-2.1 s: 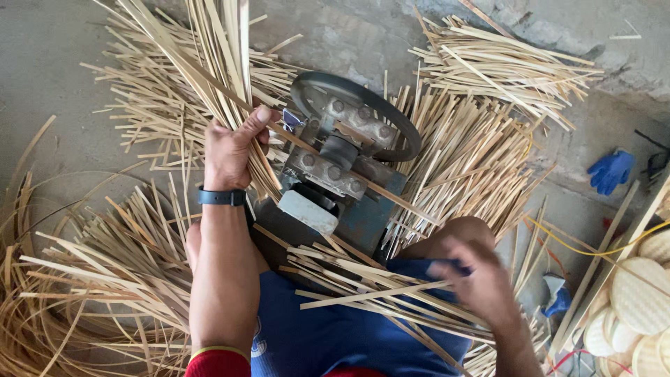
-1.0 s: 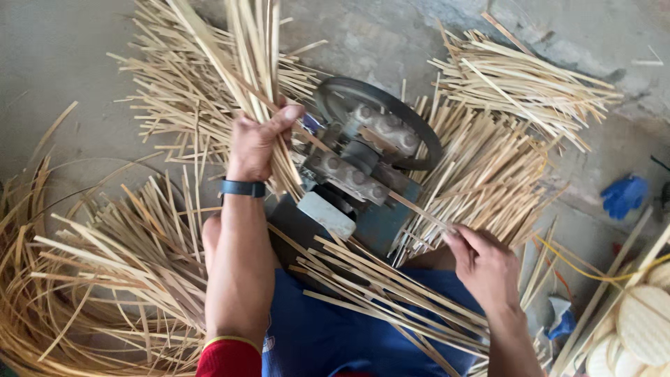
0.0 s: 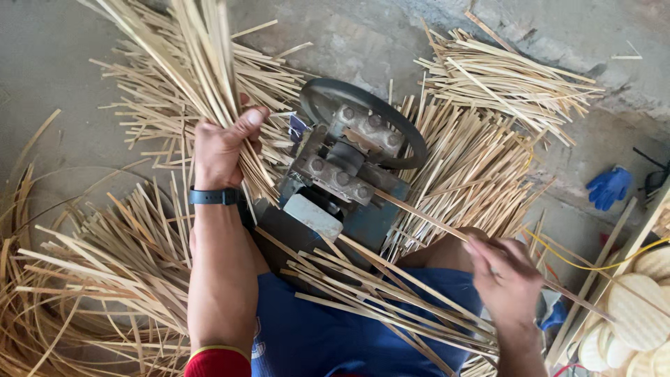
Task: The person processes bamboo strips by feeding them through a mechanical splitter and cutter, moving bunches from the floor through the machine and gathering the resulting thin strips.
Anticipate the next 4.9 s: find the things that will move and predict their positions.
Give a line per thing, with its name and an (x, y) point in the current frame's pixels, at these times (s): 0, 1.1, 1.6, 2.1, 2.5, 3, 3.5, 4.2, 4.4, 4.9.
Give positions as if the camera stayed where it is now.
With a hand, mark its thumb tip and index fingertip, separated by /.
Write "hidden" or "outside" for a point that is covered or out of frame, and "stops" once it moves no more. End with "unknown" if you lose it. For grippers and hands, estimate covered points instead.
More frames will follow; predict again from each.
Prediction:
bundle of thin bamboo strips: (215, 89) (200, 96) (241, 103) (196, 102) (218, 102) (238, 99) (176, 97) (231, 92) (237, 91) (179, 94)
bamboo strip: hidden (469, 249) (242, 108) hidden hidden hidden hidden hidden hidden hidden
bamboo strip: hidden hidden (411, 292) (433, 280) (477, 264) hidden hidden hidden hidden hidden
bamboo strip: hidden hidden hidden hidden hidden hidden (441, 274) (328, 166) (229, 86) hidden
bamboo strip: hidden hidden hidden hidden hidden hidden hidden (386, 248) (388, 250) (482, 259)
left hand: (260, 110)/(247, 99) (241, 111)/(238, 108) (272, 114)/(272, 110) (228, 101)/(233, 109) (262, 116)/(249, 107) (276, 120)/(269, 109) (207, 90)/(217, 103) (272, 113)/(264, 105) (270, 107)/(266, 102) (215, 94)/(218, 102)
right hand: (467, 247)/(472, 234) (454, 239)/(455, 231) (415, 298)/(415, 287) (437, 282)/(434, 270) (452, 246)/(451, 238) (421, 242)/(422, 237) (441, 276)/(440, 269) (419, 231)/(421, 223) (407, 261)/(412, 247) (497, 270)/(501, 259)

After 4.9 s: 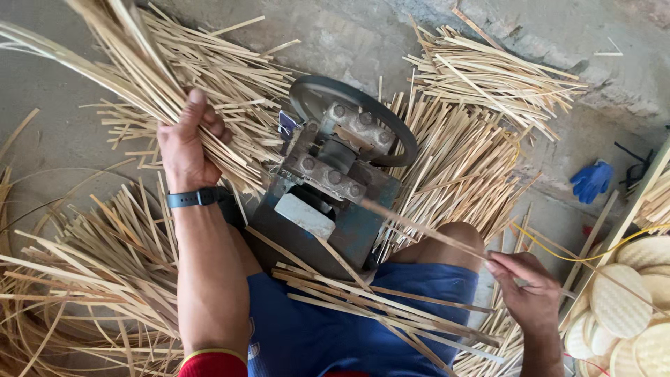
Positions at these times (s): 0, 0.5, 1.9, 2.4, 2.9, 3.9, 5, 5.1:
bundle of thin bamboo strips: (157, 92) (198, 92) (215, 87) (208, 87) (134, 97) (224, 88) stops
bamboo strip: (471, 252) (346, 178) hidden hidden hidden hidden hidden hidden
bamboo strip: hidden hidden hidden (424, 283) (425, 274) (215, 89) hidden hidden
bamboo strip: hidden hidden hidden hidden hidden hidden (312, 155) (272, 128)
left hand: (196, 91)/(200, 99) (226, 104)/(226, 112) (258, 113)/(245, 102) (241, 104)/(241, 99) (175, 91)/(181, 93) (259, 108)/(257, 99) stops
right hand: (486, 262)/(489, 252) (429, 233)/(434, 219) (425, 227)/(431, 215) (414, 281)/(414, 275) (435, 282)/(433, 271) (406, 291)/(409, 278) (422, 253)/(430, 234) (413, 269)/(417, 254)

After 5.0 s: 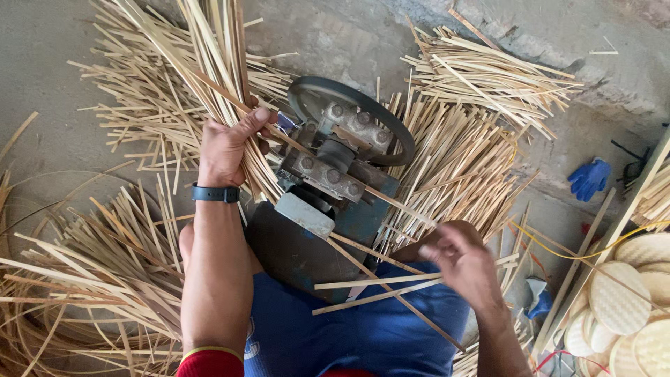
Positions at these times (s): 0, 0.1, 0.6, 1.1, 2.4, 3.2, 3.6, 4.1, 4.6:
bundle of thin bamboo strips: (223, 89) (223, 90) (176, 88) (215, 93) (215, 92) (166, 93) (215, 90) (182, 85) (204, 85)
bamboo strip: (314, 155) (275, 128) hidden hidden hidden hidden hidden hidden hidden
bamboo strip: (421, 273) (421, 273) (460, 257) (363, 193) hidden hidden hidden hidden hidden
bamboo strip: (414, 278) (414, 278) (460, 303) (464, 297) (312, 159) hidden hidden hidden hidden
bamboo strip: (398, 296) (398, 296) (398, 296) (398, 296) (398, 296) (483, 257) (372, 194) hidden hidden
bamboo strip: hidden hidden (429, 327) (429, 327) (429, 327) (429, 327) (429, 327) (462, 282) (457, 239)
left hand: (265, 112)/(260, 104) (265, 111)/(260, 102) (217, 93)/(220, 97) (261, 113)/(255, 107) (258, 112)/(255, 108) (210, 100)/(212, 105) (265, 117)/(257, 107) (226, 103)/(227, 102) (252, 111)/(243, 101)
right hand: (424, 253)/(432, 233) (415, 269)/(419, 254) (465, 266)/(465, 257) (427, 244)/(434, 227) (411, 250)/(417, 233) (498, 267)/(503, 263) (448, 259)/(458, 246) (454, 284)/(453, 276) (409, 218)/(412, 210)

